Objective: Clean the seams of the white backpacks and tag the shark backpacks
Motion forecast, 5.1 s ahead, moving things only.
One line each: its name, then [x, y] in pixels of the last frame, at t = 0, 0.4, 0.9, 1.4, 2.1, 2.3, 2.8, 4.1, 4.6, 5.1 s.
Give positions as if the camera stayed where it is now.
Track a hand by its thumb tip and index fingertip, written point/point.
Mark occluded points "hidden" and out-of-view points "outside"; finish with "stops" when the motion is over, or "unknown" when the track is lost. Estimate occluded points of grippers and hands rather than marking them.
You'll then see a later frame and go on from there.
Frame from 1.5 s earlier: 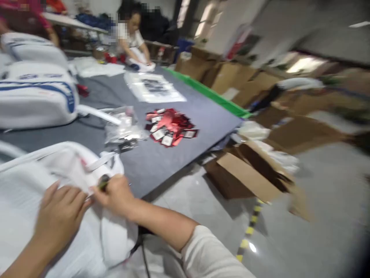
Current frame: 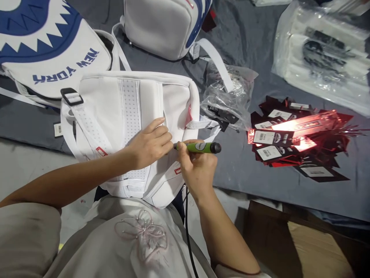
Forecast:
green cleaning pen: [198, 147] [196, 141] [195, 140] [198, 151] [199, 153] [197, 151] [197, 156] [167, 203] [188, 179] [181, 158]
white shark backpack: [133, 135] [133, 131] [134, 129] [134, 130] [135, 134] [135, 134] [132, 158] [159, 194] [152, 181] [156, 173]
left hand: [168, 143]/[164, 146] [166, 143]/[166, 147] [168, 143]/[166, 146] [168, 144]/[165, 145] [167, 143]/[165, 145] [166, 144]/[164, 145] [159, 143]/[158, 135] [152, 130]/[186, 95] [159, 134]/[195, 106] [159, 127]/[186, 101]
right hand: [180, 143]/[180, 149] [177, 139]/[178, 151] [176, 139]/[178, 151] [180, 145]/[181, 149] [181, 146]/[181, 148] [180, 146]/[180, 149] [181, 155]/[179, 153] [152, 196]/[148, 191] [172, 173]/[170, 163] [170, 155]/[165, 149]

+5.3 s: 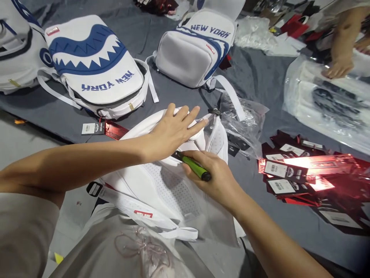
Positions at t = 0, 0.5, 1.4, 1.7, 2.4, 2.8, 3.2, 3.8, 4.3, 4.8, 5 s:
green cleaning pen: [194, 166] [193, 165] [192, 165] [189, 166] [180, 174] [175, 161] [179, 162] [176, 157] [171, 154] stops
white shark backpack: [168, 178] [170, 176] [169, 178] [167, 178] [169, 192] [176, 185] [179, 186] [177, 181] [175, 180] [176, 181] [177, 183]
left hand: [178, 138]/[206, 121] [180, 139]/[206, 122] [184, 134]/[204, 119] [180, 137]/[204, 119] [154, 138]/[189, 111] [154, 141]/[192, 109] [154, 135]/[191, 110] [154, 132]/[191, 109] [153, 132]/[190, 109] [152, 130]/[187, 110] [151, 131]/[187, 110]
right hand: [185, 165]/[181, 159] [183, 163]/[174, 158] [182, 163]/[175, 156] [181, 164]/[176, 157] [167, 169]/[161, 159] [166, 159]/[163, 147] [171, 159]/[167, 147] [166, 153]/[162, 144] [163, 150]/[159, 141] stops

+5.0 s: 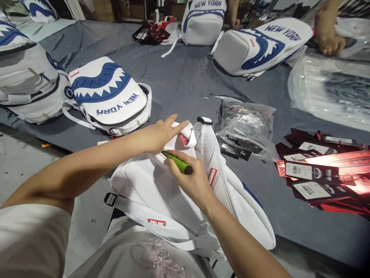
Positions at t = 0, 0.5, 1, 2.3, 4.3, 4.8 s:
green cleaning pen: [178, 162] [178, 162] [176, 163] [254, 150] [276, 242] [231, 154]
white shark backpack: [187, 191] [187, 191] [185, 194] [185, 199] [234, 209] [346, 83]
left hand: [158, 143]/[187, 122] [157, 143]/[187, 122] [157, 142]/[185, 122] [159, 144]/[186, 122] [183, 177]/[205, 141] [222, 166]/[264, 131]
right hand: [169, 160]/[164, 152] [170, 160]/[164, 152] [171, 161]/[166, 157] [250, 148]/[242, 144] [226, 236]/[216, 218] unknown

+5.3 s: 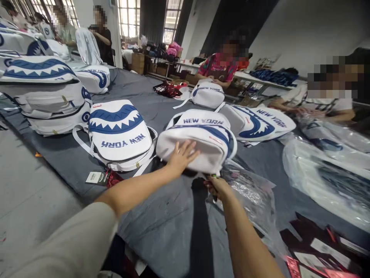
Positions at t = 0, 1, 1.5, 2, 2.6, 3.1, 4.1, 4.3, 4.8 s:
green cleaning pen: [213, 189] [198, 263] [198, 225] outside [206, 245] [200, 233] outside outside outside
white shark backpack: [197, 141] [202, 121] stops
white shark backpack: [120, 134] [127, 132] [146, 226] [150, 227] [137, 234] [141, 220] [143, 215] [145, 213] [146, 209]
left hand: [186, 169]/[198, 156] [88, 93]/[91, 64] outside outside/[141, 262] [191, 248]/[183, 225] [185, 223]/[177, 199] [164, 250]/[169, 249] [168, 251]/[167, 253] [171, 251]/[167, 254]
right hand: [201, 174]/[202, 180] [184, 250]/[183, 230] [191, 228]/[195, 209] [214, 248]/[218, 257] [193, 242]/[197, 244] [193, 232]/[194, 232] outside outside outside/[188, 276]

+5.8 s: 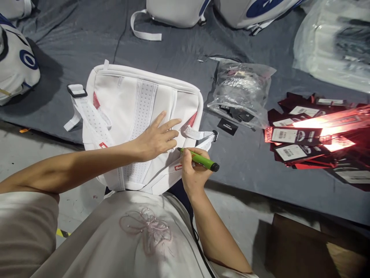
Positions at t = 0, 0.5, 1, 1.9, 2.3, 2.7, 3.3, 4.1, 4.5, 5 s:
green cleaning pen: [199, 159] [197, 154] hidden [164, 166] [168, 144] [164, 136] stops
white shark backpack: [143, 129] [148, 139] [106, 180] [164, 174] [159, 168] [154, 166] [155, 163] [151, 164] stops
left hand: [170, 143]/[167, 144] [169, 134]/[169, 140] [113, 156]/[101, 143] [146, 119]/[152, 88] [149, 126]/[167, 89] [151, 120]/[161, 96] [152, 117]/[160, 100] [148, 119]/[157, 101] [148, 117]/[158, 101] [148, 115]/[157, 102]

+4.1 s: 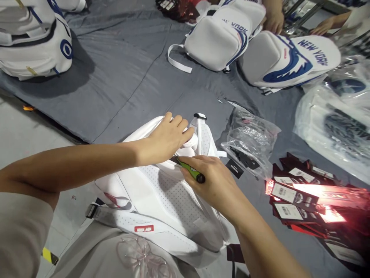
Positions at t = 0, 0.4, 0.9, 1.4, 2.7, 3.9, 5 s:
green cleaning pen: [190, 169] [190, 168] [188, 168] [187, 168] [164, 172] [158, 166] [159, 163]
white shark backpack: [165, 192] [165, 191] [166, 191] [169, 193] [178, 199] [171, 197] [172, 197]
left hand: [173, 144]/[187, 131] [174, 142]/[188, 131] [175, 141]/[187, 131] [171, 148]/[192, 130] [139, 144]/[171, 125] [142, 142]/[170, 126] [143, 141]/[170, 126]
right hand: [182, 167]/[175, 162] [184, 167]/[176, 161] [183, 166]/[177, 160] [184, 166]/[177, 161] [154, 169]/[149, 160] [151, 164]/[148, 157] [152, 163]/[148, 158]

